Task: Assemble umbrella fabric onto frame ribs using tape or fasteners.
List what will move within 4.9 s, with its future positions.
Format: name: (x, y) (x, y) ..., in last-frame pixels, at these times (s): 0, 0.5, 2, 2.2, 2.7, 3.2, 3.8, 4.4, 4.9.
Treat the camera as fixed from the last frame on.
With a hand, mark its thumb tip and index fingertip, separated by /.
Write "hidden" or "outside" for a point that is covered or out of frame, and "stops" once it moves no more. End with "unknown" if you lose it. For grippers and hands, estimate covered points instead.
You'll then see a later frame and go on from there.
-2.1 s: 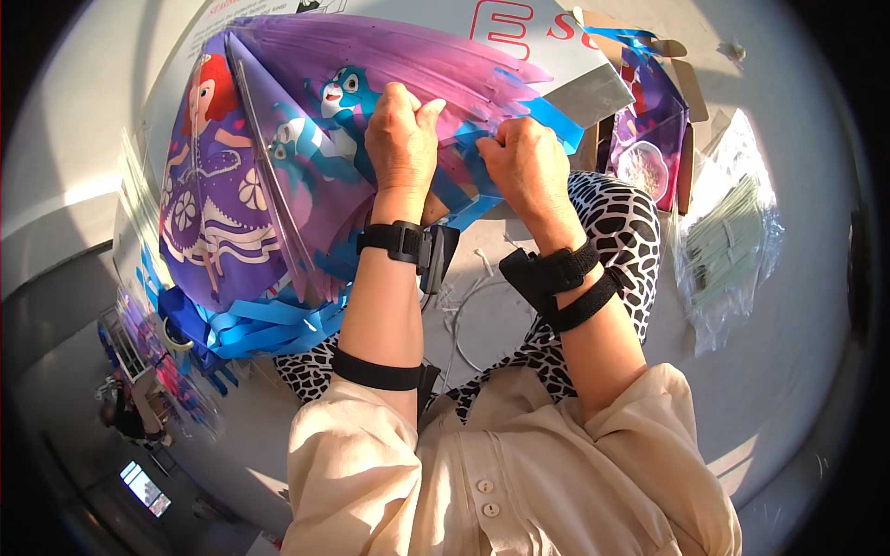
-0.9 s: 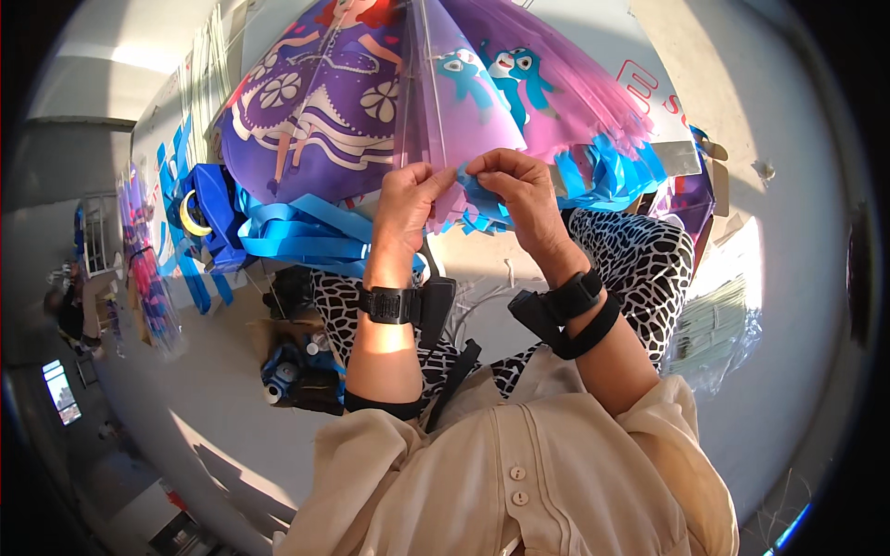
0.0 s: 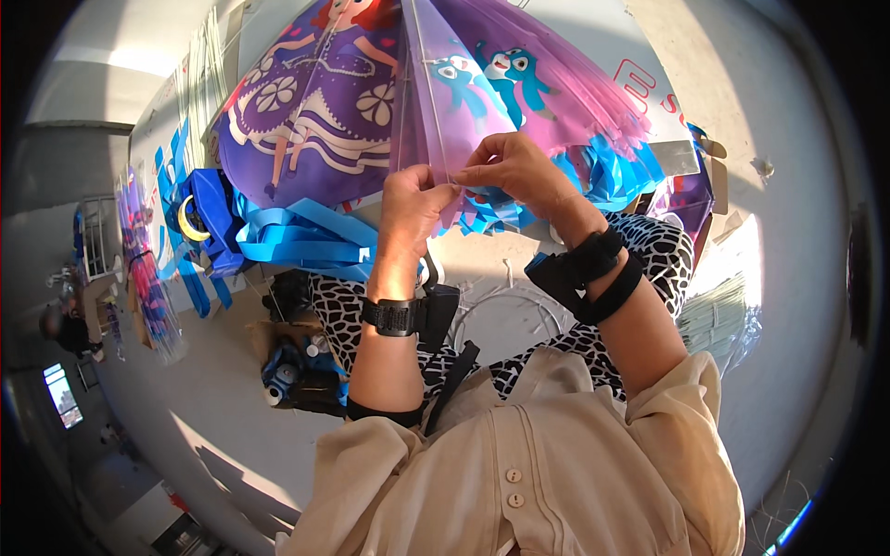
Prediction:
purple and pink printed canopy fabric: (428, 97) (427, 98) (485, 88) (485, 88) (473, 86) (474, 87) (462, 91) (441, 105) (436, 101)
blue tape strip: (464, 181) hidden (614, 189) (604, 194) (592, 143) (587, 146) (585, 148) hidden hidden
left hand: (459, 186)/(456, 183) (459, 185)/(456, 184) (603, 186)/(592, 193) (585, 177)/(578, 183) (583, 126)/(576, 123) (579, 128)/(571, 123) (553, 106)/(532, 106) (437, 175)/(429, 182) (465, 178)/(463, 192)
right hand: (461, 181)/(468, 171) (466, 175)/(467, 169) (609, 201)/(632, 168) (594, 207)/(612, 186) (603, 152)/(609, 167) (598, 153)/(605, 166) (598, 160)/(609, 171) (479, 196)/(492, 175) (487, 186)/(479, 172)

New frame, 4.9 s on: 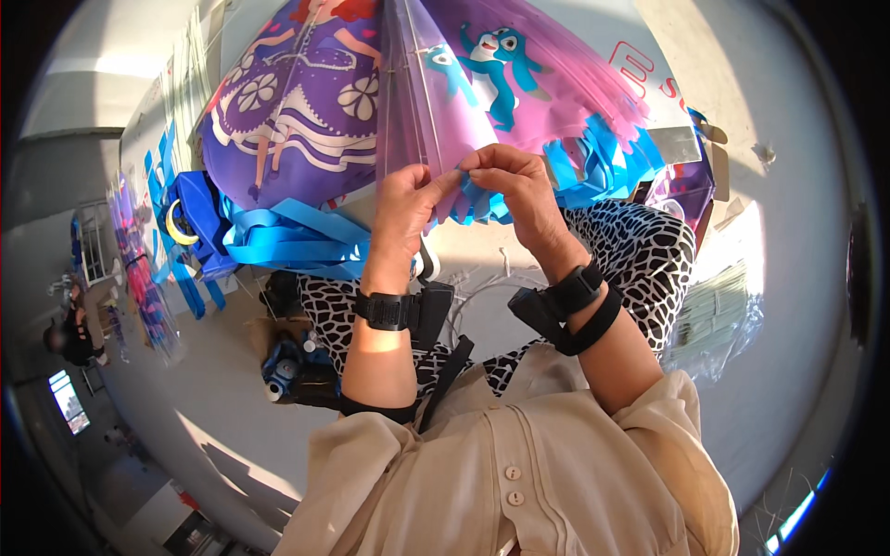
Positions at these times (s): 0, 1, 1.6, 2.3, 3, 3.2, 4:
blue tape strip: (469, 181) (508, 78) (621, 151) (588, 198) (585, 199) (578, 198) (562, 170)
left hand: (452, 170)/(450, 185) (481, 178)/(481, 177) (581, 94)/(579, 147) (586, 183)/(571, 184) (576, 195)/(563, 193) (561, 185)/(550, 182) (549, 158)/(543, 165)
right hand: (474, 179)/(465, 164) (507, 82)/(512, 77) (611, 152)/(630, 144) (572, 217)/(573, 187) (568, 206)/(594, 179) (562, 207)/(577, 195) (569, 181)/(570, 195)

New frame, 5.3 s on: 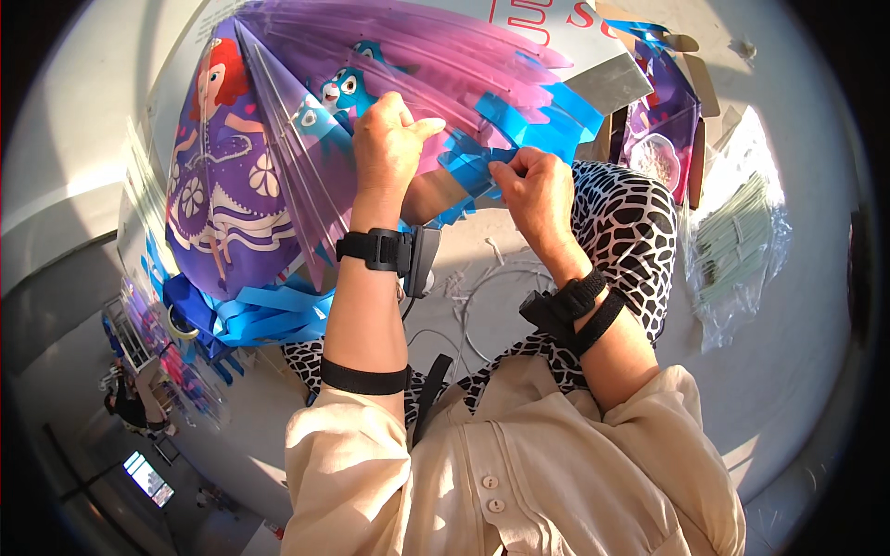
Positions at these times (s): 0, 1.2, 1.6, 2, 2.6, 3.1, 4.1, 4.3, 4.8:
purple and pink printed canopy fabric: (323, 128) (312, 144) (299, 147) (299, 149) (313, 131) stops
blue tape strip: hidden (371, 222) (369, 209) (354, 170) (486, 128) (456, 178) (455, 145) stops
left hand: (442, 128)/(404, 126) (346, 220)/(351, 228) (360, 221)/(359, 229) (352, 222)/(357, 217) (423, 149)/(425, 141) (435, 157)/(435, 177) (442, 132)/(424, 134) (447, 133)/(424, 136) (422, 104)/(387, 119)
right hand: (496, 170)/(509, 180) (377, 228)/(389, 227) (372, 213)/(349, 201) (347, 180)/(351, 168) (478, 133)/(477, 110) (465, 182)/(458, 161) (472, 155)/(485, 157) stops

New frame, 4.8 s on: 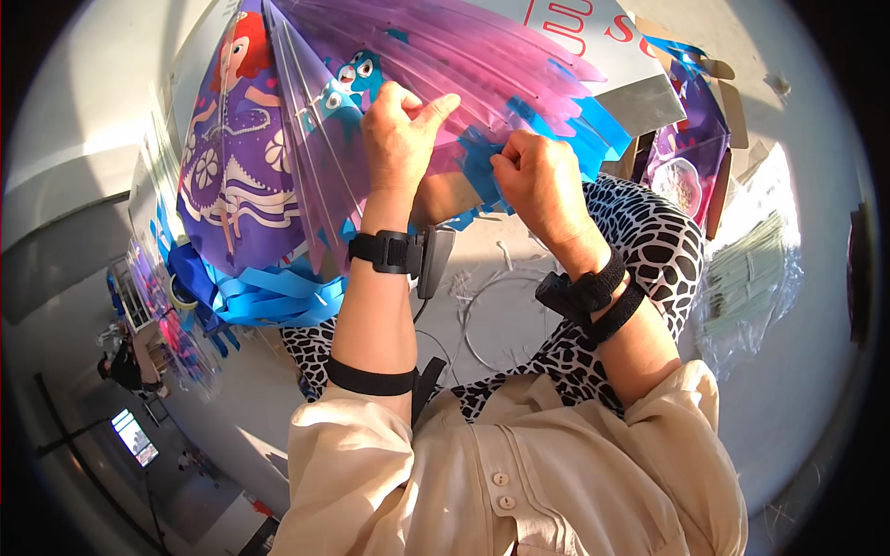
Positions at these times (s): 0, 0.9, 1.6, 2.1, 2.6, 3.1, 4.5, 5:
purple and pink printed canopy fabric: (341, 118) (339, 121) (331, 124) stops
blue tape strip: hidden (383, 213) (395, 202) (429, 153) (472, 96) (504, 166) (477, 157) (469, 163)
left hand: (451, 99)/(412, 110) (347, 191)/(355, 211) (385, 207)/(380, 209) (379, 213)/(379, 209) (415, 190)/(417, 183) (444, 137)/(466, 174) (465, 133)/(453, 136) (405, 116)/(384, 126)
right hand: (499, 159)/(514, 163) (398, 223)/(388, 191) (380, 193)/(399, 195) (398, 198)/(384, 187) (441, 104)/(440, 89) (493, 177)/(507, 135) (486, 176)/(511, 190) (517, 215)/(552, 207)

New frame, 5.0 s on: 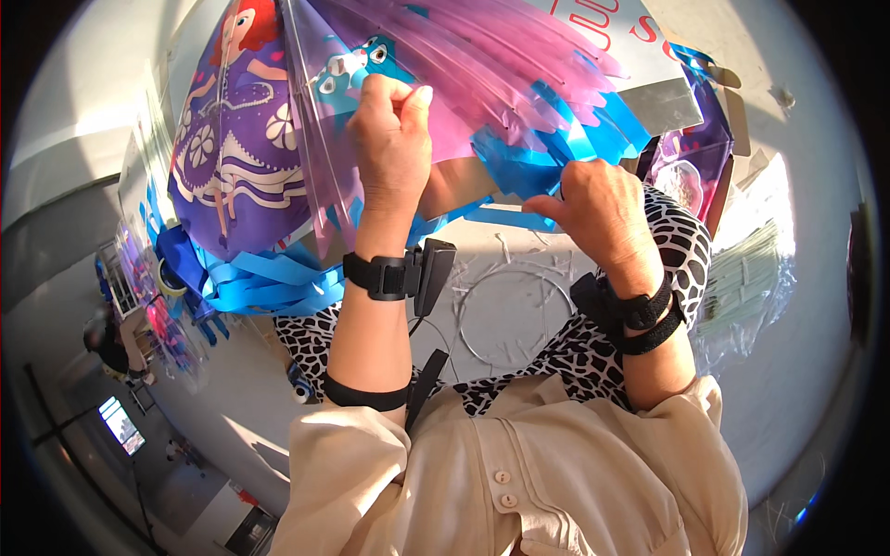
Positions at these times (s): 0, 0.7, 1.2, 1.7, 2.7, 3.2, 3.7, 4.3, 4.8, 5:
purple and pink printed canopy fabric: (345, 104) (349, 100) (345, 96) (347, 94) (354, 91) (354, 91) (354, 91) (357, 86) (353, 89) (355, 95)
blue tape strip: hidden (367, 205) (404, 181) (391, 136) (524, 154) (532, 177) (531, 111) stops
left hand: (428, 93)/(405, 102) (321, 176)/(333, 187) (391, 194)/(391, 190) (395, 180)/(396, 181) (478, 111)/(511, 120) (506, 162)/(489, 171) (511, 90)/(501, 94) (520, 93)/(502, 90) (504, 85)/(469, 79) (406, 106)/(394, 111)
right hand: (538, 205)/(573, 200) (372, 220)/(370, 195) (406, 187)/(395, 161) (400, 143)/(398, 134) (555, 164)/(548, 124) (508, 192)/(529, 148) (547, 115)/(557, 134) (546, 121)/(560, 136) (544, 128)/(567, 139) (582, 141)/(623, 151)

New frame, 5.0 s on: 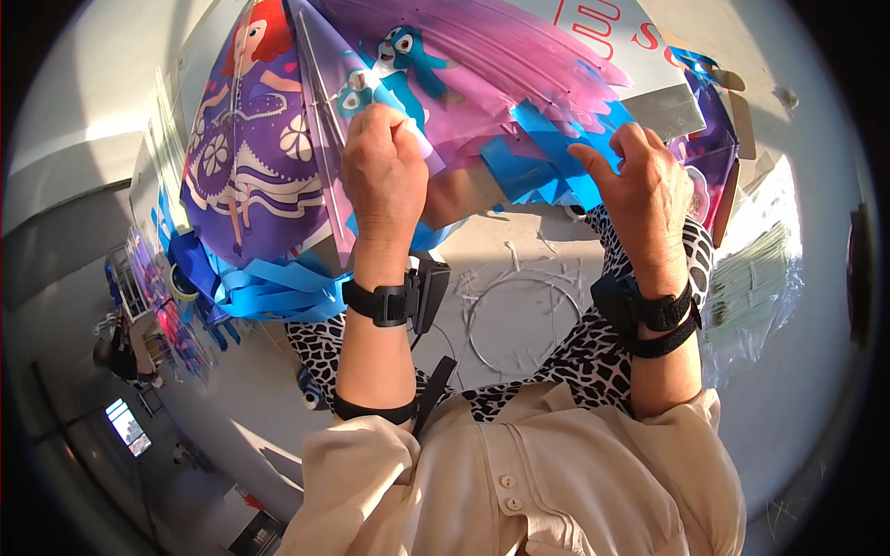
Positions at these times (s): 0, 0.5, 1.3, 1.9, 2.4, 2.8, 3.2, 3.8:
blue tape strip: hidden (410, 216) (414, 208) (455, 161) (498, 115) (566, 153) (551, 143) (514, 141)
left hand: (410, 121)/(399, 127) (370, 191)/(369, 201) (407, 214)/(386, 180) (406, 209)/(376, 168) (422, 198)/(412, 172) (482, 163)/(465, 126) (492, 112)/(489, 120) (492, 124)/(483, 134)
right hand: (580, 151)/(621, 159) (411, 228)/(418, 196) (434, 203)/(419, 191) (417, 186)/(407, 180) (494, 117)/(495, 116) (561, 161)/(561, 147) (540, 163)/(552, 125) (533, 167)/(541, 193)

